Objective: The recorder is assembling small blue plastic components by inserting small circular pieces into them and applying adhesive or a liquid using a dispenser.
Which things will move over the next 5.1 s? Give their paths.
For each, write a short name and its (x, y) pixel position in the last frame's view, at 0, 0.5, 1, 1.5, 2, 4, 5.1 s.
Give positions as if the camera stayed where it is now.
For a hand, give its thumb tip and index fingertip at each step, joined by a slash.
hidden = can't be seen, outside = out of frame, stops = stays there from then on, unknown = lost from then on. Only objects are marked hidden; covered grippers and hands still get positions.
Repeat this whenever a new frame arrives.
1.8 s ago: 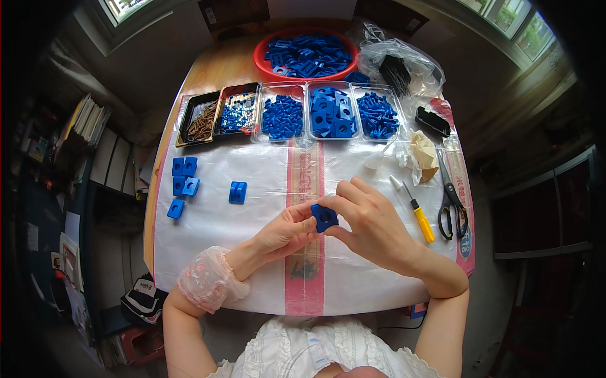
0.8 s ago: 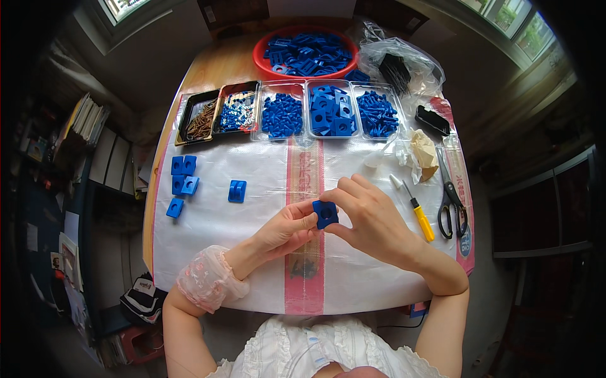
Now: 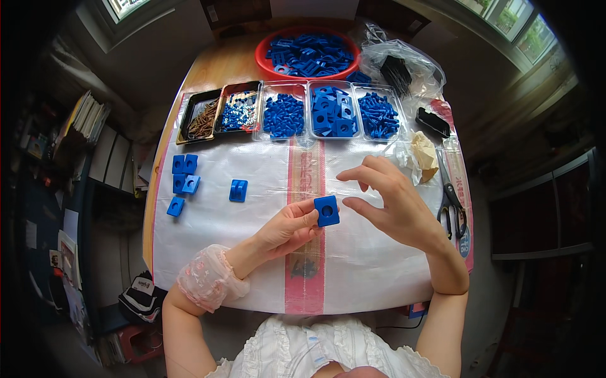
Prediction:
blue square plastic assembly with round hole: (327, 211) (331, 221) (332, 226) (321, 204) (320, 204) (335, 214) (335, 217)
left hand: (316, 211)/(332, 202) (321, 220)/(338, 211) (321, 226)/(339, 215) (311, 206)/(327, 195) (310, 207)/(326, 193) (327, 215)/(339, 201) (328, 216)/(338, 203)
right hand: (349, 207)/(345, 183) (332, 220)/(330, 199) (340, 191)/(341, 187) (394, 204)/(396, 184) (384, 327)/(380, 311) (346, 210)/(336, 205) (344, 219)/(337, 213)

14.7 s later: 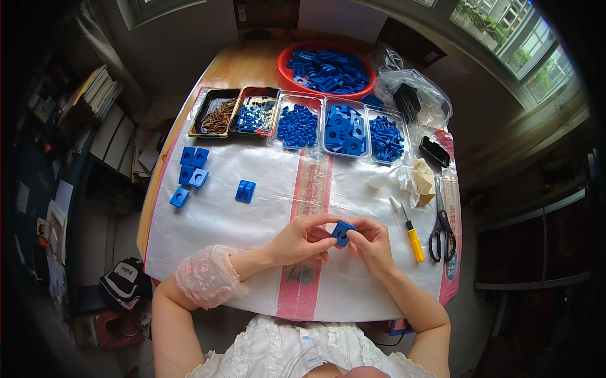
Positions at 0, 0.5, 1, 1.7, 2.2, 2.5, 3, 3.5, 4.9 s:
left hand: (333, 242)/(346, 222) (332, 241)/(336, 208) (172, 343)/(182, 349) unknown

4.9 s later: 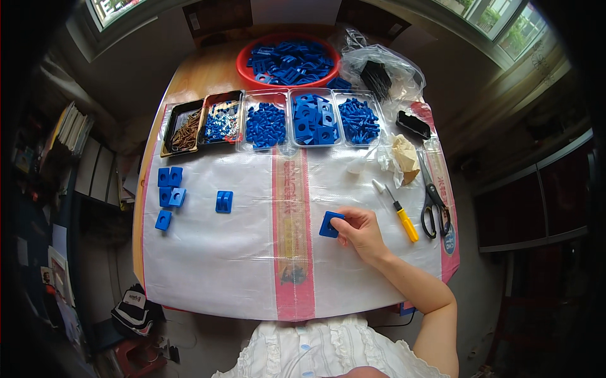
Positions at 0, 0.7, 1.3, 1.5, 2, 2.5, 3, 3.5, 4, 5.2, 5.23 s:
blue square plastic assembly with round hole: (331, 225) (332, 225) (334, 223) (331, 225) (330, 228) (330, 229) (319, 218) (318, 216) (316, 218) (313, 211) (311, 211)
left hand: (252, 350)/(256, 351) (237, 358)/(233, 355) (325, 240)/(324, 213) (324, 238)/(327, 207) (319, 239)/(328, 210) (319, 236)/(330, 210) (313, 223)/(321, 203) (311, 220)/(318, 203) (308, 223)/(317, 206) (306, 217)/(313, 197) (305, 218)/(313, 198)
right hand: (333, 221)/(330, 220) (333, 220)/(330, 219) (335, 218)/(330, 216) (333, 220)/(328, 218) (332, 226)/(329, 226) (332, 225)/(327, 224) (432, 218)/(425, 213) (501, 358)/(511, 330) (512, 340)/(511, 320) (509, 176)/(488, 223) (469, 184)/(450, 222)

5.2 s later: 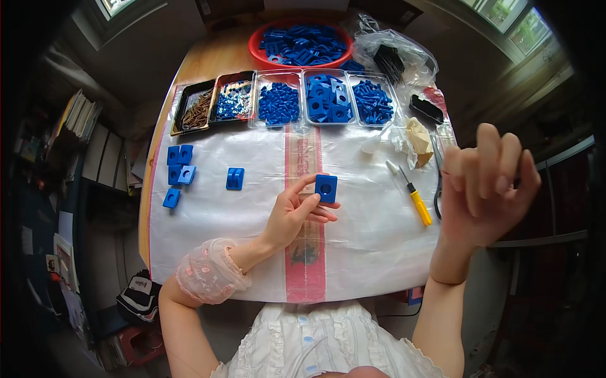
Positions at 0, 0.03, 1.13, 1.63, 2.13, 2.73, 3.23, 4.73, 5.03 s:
blue square plastic assembly with round hole: (326, 188) (323, 188) (333, 199) (330, 195) (189, 143) (199, 155) stops
left hand: (318, 194)/(326, 175) (317, 195)/(325, 175) (325, 206)/(329, 191) (321, 198)/(325, 186) (187, 150)/(184, 139) (199, 155)/(192, 147) (223, 179)/(216, 166) (315, 115)/(313, 99) (315, 109)/(309, 98)
right hand: (526, 148)/(507, 196) (487, 154)/(469, 193) (344, 194)/(345, 194) (353, 189)/(351, 184) (350, 190)/(348, 184) (345, 193)/(344, 188) (345, 194)/(342, 191) (340, 198)/(338, 196) (341, 199)/(338, 196)

